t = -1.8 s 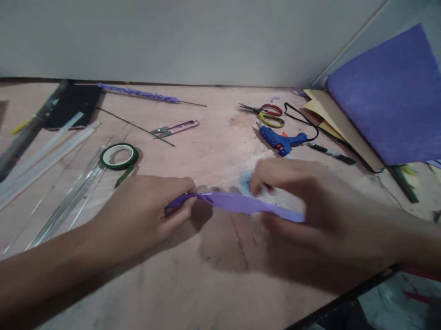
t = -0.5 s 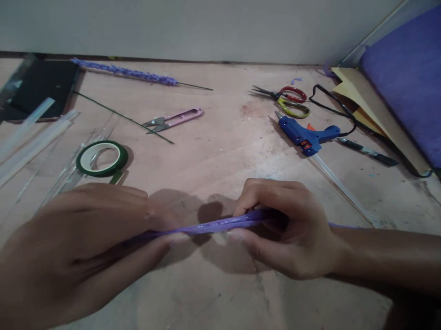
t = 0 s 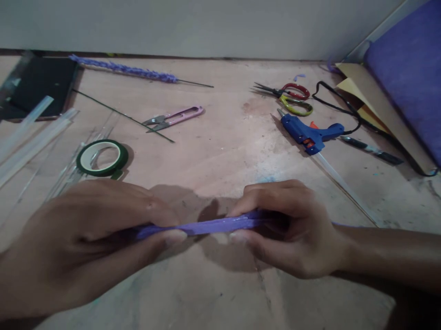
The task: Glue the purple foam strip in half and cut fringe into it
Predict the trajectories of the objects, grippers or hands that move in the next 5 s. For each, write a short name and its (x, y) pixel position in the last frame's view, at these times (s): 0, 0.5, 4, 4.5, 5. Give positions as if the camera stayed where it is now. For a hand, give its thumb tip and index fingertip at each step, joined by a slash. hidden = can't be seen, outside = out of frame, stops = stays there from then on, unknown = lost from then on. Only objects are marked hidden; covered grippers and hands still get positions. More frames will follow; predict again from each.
purple foam strip: (210, 226) (210, 224) (209, 258) (202, 256) (196, 246)
right hand: (231, 240)/(233, 237) (230, 234)/(230, 225) (221, 261)/(230, 260) (222, 260)/(233, 261) (226, 262)/(232, 263)

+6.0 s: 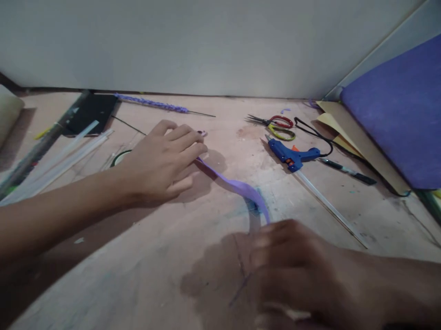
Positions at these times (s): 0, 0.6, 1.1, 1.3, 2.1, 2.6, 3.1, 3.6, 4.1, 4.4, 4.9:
purple foam strip: (245, 191) (215, 209) (201, 212) (202, 209) (205, 211) (201, 205) (199, 196) stops
blue hot glue gun: (289, 156) (289, 156) (289, 156) (289, 156) (289, 156) (284, 155) (251, 177) (245, 189) stops
pink thread snips: (202, 134) (202, 134) (191, 135) (187, 136) (149, 133) stops
thin green floral wire: (129, 125) (129, 125) (124, 120) (127, 124) (129, 136) stops
green floral tape roll: (121, 159) (121, 159) (114, 158) (111, 158) (120, 159) stops
left hand: (196, 172)/(202, 157) (185, 119)/(195, 121) (187, 132)/(196, 123) (178, 149)/(188, 135) (199, 185)/(203, 162) (198, 182)/(205, 162) (196, 190)/(210, 161) (195, 187)/(212, 162) stops
right hand: (259, 304)/(277, 320) (246, 253)/(224, 239) (243, 294)/(232, 293) (227, 197)/(198, 191) (253, 168)/(234, 160) (291, 162)/(287, 153) (247, 183)/(248, 181) (242, 190)/(243, 194) (237, 185)/(243, 191) (239, 189)/(244, 191) (237, 189)/(245, 190)

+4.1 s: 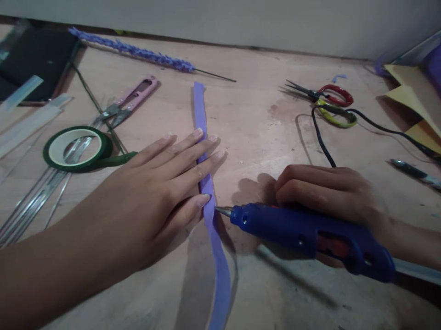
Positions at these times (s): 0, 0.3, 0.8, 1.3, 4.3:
purple foam strip: (210, 215) (209, 214) (209, 215) (210, 214) (225, 238)
blue hot glue gun: (307, 234) (307, 230) (310, 233) (312, 233) (342, 181)
left hand: (202, 195)/(227, 157) (206, 195)/(229, 156) (205, 197)/(229, 156) (199, 192)/(229, 155) (210, 187)/(225, 152)
right hand: (283, 215)/(285, 217) (308, 246)/(288, 218) (299, 241)/(289, 217) (292, 241)/(292, 220) (366, 191)/(345, 169)

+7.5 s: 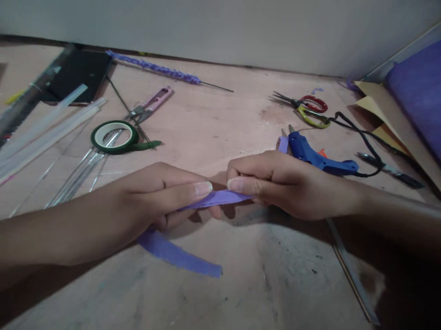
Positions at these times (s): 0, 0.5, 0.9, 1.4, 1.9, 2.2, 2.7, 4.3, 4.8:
purple foam strip: (219, 198) (215, 208) (223, 212) (224, 207) (223, 206) (223, 205) (220, 200) (214, 187) (222, 192)
right hand: (217, 185)/(243, 208) (219, 205)/(239, 211) (223, 205)/(236, 210) (225, 215)/(231, 219) (221, 218)/(232, 224) (231, 202)/(242, 218) (266, 112)/(289, 129) unknown

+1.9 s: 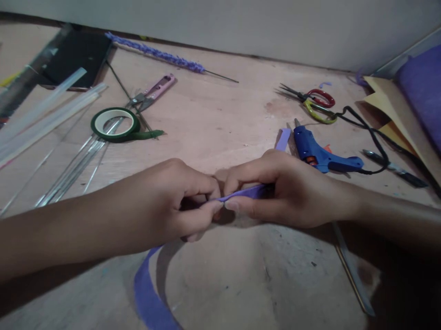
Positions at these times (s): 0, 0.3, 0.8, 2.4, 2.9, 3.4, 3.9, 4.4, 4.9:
purple foam strip: (226, 198) (226, 196) (223, 191) (217, 178) (226, 183) (225, 185) (227, 187) (212, 181) (208, 186)
left hand: (221, 215)/(201, 234) (217, 211)/(198, 236) (224, 201)/(210, 230) (216, 180)/(199, 214) (230, 179)/(191, 218) (229, 190)/(212, 207) (237, 193)/(207, 213) (212, 119)/(219, 187) (152, 94)/(156, 134)
right hand: (224, 209)/(235, 215) (234, 193)/(245, 210) (274, 102)/(298, 119) unknown

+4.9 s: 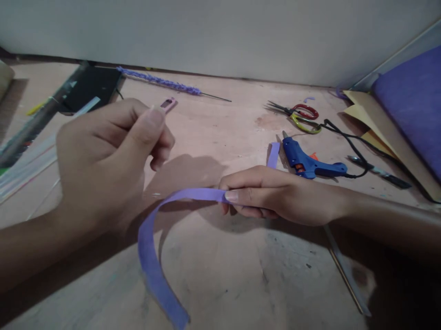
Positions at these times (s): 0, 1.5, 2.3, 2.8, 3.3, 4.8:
purple foam strip: (207, 194) (222, 204) (220, 195) (188, 192) (237, 191) (237, 191)
blue hot glue gun: (305, 160) (305, 160) (305, 160) (305, 162) (317, 160) (310, 190)
left hand: (160, 120)/(162, 152) (216, 201)/(195, 227) (217, 193)/(203, 220) (180, 190)/(158, 198) (233, 226)/(201, 238) (309, 295)/outside
right hand: (221, 199)/(228, 218) (222, 212)/(240, 217) (218, 201)/(225, 212) (306, 148)/(302, 139) (312, 176)/(310, 157) (299, 215)/(301, 210)

